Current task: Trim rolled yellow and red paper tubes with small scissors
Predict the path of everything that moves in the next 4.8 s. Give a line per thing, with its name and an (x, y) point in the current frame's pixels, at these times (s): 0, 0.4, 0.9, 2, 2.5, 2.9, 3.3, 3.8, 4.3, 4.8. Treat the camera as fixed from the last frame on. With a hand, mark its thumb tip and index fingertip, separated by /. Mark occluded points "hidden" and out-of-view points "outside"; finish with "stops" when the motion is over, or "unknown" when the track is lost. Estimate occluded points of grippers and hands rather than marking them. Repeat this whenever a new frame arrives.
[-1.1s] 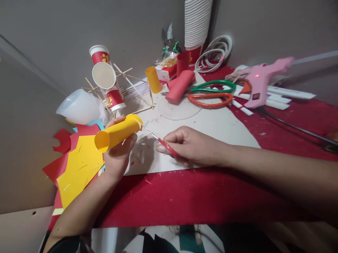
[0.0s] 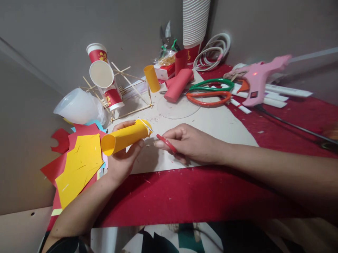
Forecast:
yellow paper tube: (125, 137) (125, 137) (125, 137) (123, 135) (123, 135) (123, 134) (122, 133) (109, 127) (139, 130) (139, 130)
small red-handled scissors: (159, 137) (159, 137) (159, 135) (160, 135) (159, 136) (159, 135) (158, 139) (156, 148) (160, 132) (161, 128)
left hand: (144, 141)/(133, 123) (143, 142)/(133, 125) (143, 143)/(133, 125) (141, 142)/(131, 124) (141, 142)/(131, 124) (142, 140)/(131, 123) (140, 135)/(130, 123) (128, 127)/(122, 121) (150, 138)/(147, 133) (131, 139)/(132, 117)
right hand: (150, 147)/(174, 154) (150, 147)/(175, 153) (153, 145)/(177, 153) (153, 144)/(180, 152) (152, 146)/(179, 153) (152, 144)/(177, 152) (148, 153)/(175, 155) (150, 160)/(172, 163) (150, 143)/(173, 150) (153, 143)/(174, 148)

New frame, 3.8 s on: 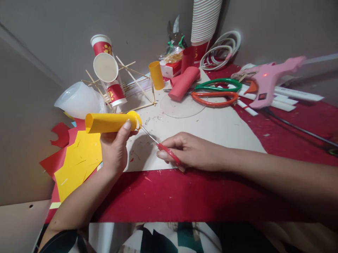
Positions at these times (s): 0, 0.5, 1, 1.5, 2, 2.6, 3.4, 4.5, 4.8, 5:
yellow paper tube: (111, 122) (141, 127) (141, 127) (141, 127) (141, 127) (141, 127) (141, 127) (141, 127) (140, 126) (123, 123)
small red-handled scissors: (160, 145) (164, 129) (165, 126) (157, 147) (152, 145) (167, 204) (146, 157) (178, 107) (179, 112) (181, 116)
left hand: (131, 123)/(125, 117) (153, 136)/(149, 130) (133, 135)/(135, 114) (157, 144)/(157, 143) (150, 141)/(152, 149) (135, 182)/(137, 175) (132, 153)/(134, 169) (150, 130)/(120, 111) (155, 131)/(140, 123) (138, 127)/(126, 120)
right hand: (153, 158)/(175, 162) (155, 140)/(177, 148) (157, 140)/(178, 147) (160, 152)/(167, 149) (158, 154)/(163, 151) (190, 243)/(174, 215) (153, 164)/(155, 153) (164, 124)/(174, 126) (159, 132)/(174, 128) (160, 133)/(172, 132)

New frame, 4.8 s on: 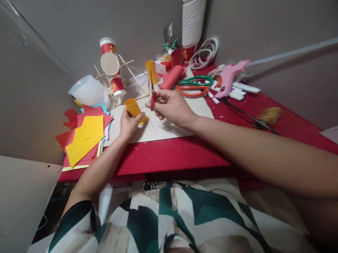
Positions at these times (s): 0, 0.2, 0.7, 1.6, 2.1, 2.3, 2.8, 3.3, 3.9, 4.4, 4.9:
yellow paper tube: (135, 111) (120, 105) (118, 109) (121, 111) (124, 109) (125, 112) (120, 108) (110, 116) (111, 115) (110, 117) (110, 119)
small red-handled scissors: (153, 93) (153, 94) (149, 104) (146, 109) (144, 111) (144, 113) (145, 103) (144, 102) (140, 119) (139, 120) (139, 122)
left hand: (144, 113)/(134, 108) (129, 105)/(122, 103) (125, 110)/(120, 106) (131, 115)/(122, 108) (131, 115)/(127, 110) (134, 115)/(129, 110) (133, 113)/(123, 110) (125, 111)/(115, 105) (126, 109)/(116, 104) (126, 111)/(115, 106) (128, 112)/(117, 107)
right hand: (140, 105)/(151, 105) (140, 105)/(150, 107) (136, 114)/(142, 111) (133, 121)/(143, 112) (133, 124)/(145, 113) (132, 124)/(144, 113) (134, 117)/(143, 112) (134, 111)/(145, 119) (133, 125)/(146, 137) stops

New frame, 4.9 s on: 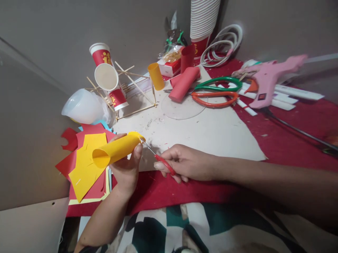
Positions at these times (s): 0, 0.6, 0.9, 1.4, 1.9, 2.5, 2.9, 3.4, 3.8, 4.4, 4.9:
yellow paper tube: (117, 150) (131, 161) (129, 162) (129, 158) (130, 156) (129, 155) (129, 155) (130, 155) (128, 155) (130, 158) (127, 156)
small red-handled scissors: (157, 157) (159, 154) (159, 154) (159, 153) (161, 152) stops
left hand: (140, 144)/(124, 137) (150, 151)/(133, 139) (151, 153)/(130, 140) (151, 154)/(131, 141) (151, 153)/(133, 140) (149, 151)/(133, 140) (150, 152)/(132, 140) (149, 152)/(132, 139) (148, 151)/(131, 138) (149, 154)/(133, 137) (146, 152)/(131, 136)
right hand: (149, 168)/(167, 177) (152, 164)/(169, 174) (154, 167)/(172, 171) (156, 167)/(177, 166) (158, 165)/(180, 163) (158, 164)/(180, 163) (158, 164)/(181, 165) (156, 162)/(181, 162) stops

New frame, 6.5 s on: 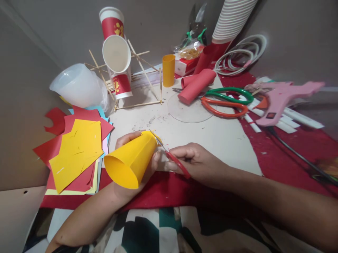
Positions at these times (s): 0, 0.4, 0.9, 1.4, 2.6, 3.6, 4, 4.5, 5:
yellow paper tube: (132, 159) (134, 155) (135, 153) (134, 154) (134, 159) (126, 161) (130, 168) (125, 164) (127, 163)
left hand: (156, 153)/(140, 135) (157, 155)/(142, 136) (157, 151)/(141, 137) (156, 152)/(140, 135) (159, 155)/(147, 135) (154, 147)/(139, 130) (152, 150)/(142, 137) (148, 147)/(136, 133) (148, 150)/(139, 135)
right hand: (160, 169)/(183, 170) (160, 171)/(184, 169) (160, 169)/(186, 170) (160, 168)/(185, 169) (159, 166)/(186, 168) (168, 162)/(186, 169) (167, 164)/(184, 169) (167, 162)/(183, 170) (165, 160)/(182, 169)

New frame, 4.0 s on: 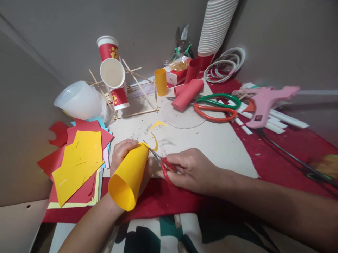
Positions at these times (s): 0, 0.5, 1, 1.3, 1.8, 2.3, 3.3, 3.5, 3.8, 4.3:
yellow paper tube: (129, 176) (123, 172) (126, 172) (129, 173) (125, 167) (121, 162) (122, 154) (119, 160) (124, 168) (125, 168)
small red-handled scissors: (161, 160) (160, 160) (161, 159) (161, 159) (161, 158) (161, 157) (164, 154) (164, 153) (163, 158) (162, 159)
left hand: (149, 157)/(138, 146) (145, 155)/(133, 143) (146, 158)/(136, 144) (148, 161)/(140, 145) (147, 157)/(137, 142) (146, 153)/(134, 142) (144, 156)/(137, 139) (145, 157)/(133, 140) (149, 159)/(134, 142) (148, 158)/(135, 142)
right hand: (165, 171)/(181, 176) (164, 168)/(180, 176) (163, 167)/(179, 176) (163, 169)/(177, 175) (164, 166)/(178, 174) (163, 165)/(178, 174) (162, 163)/(179, 173) (163, 164)/(181, 173) (161, 172)/(177, 175) (162, 169)/(177, 174)

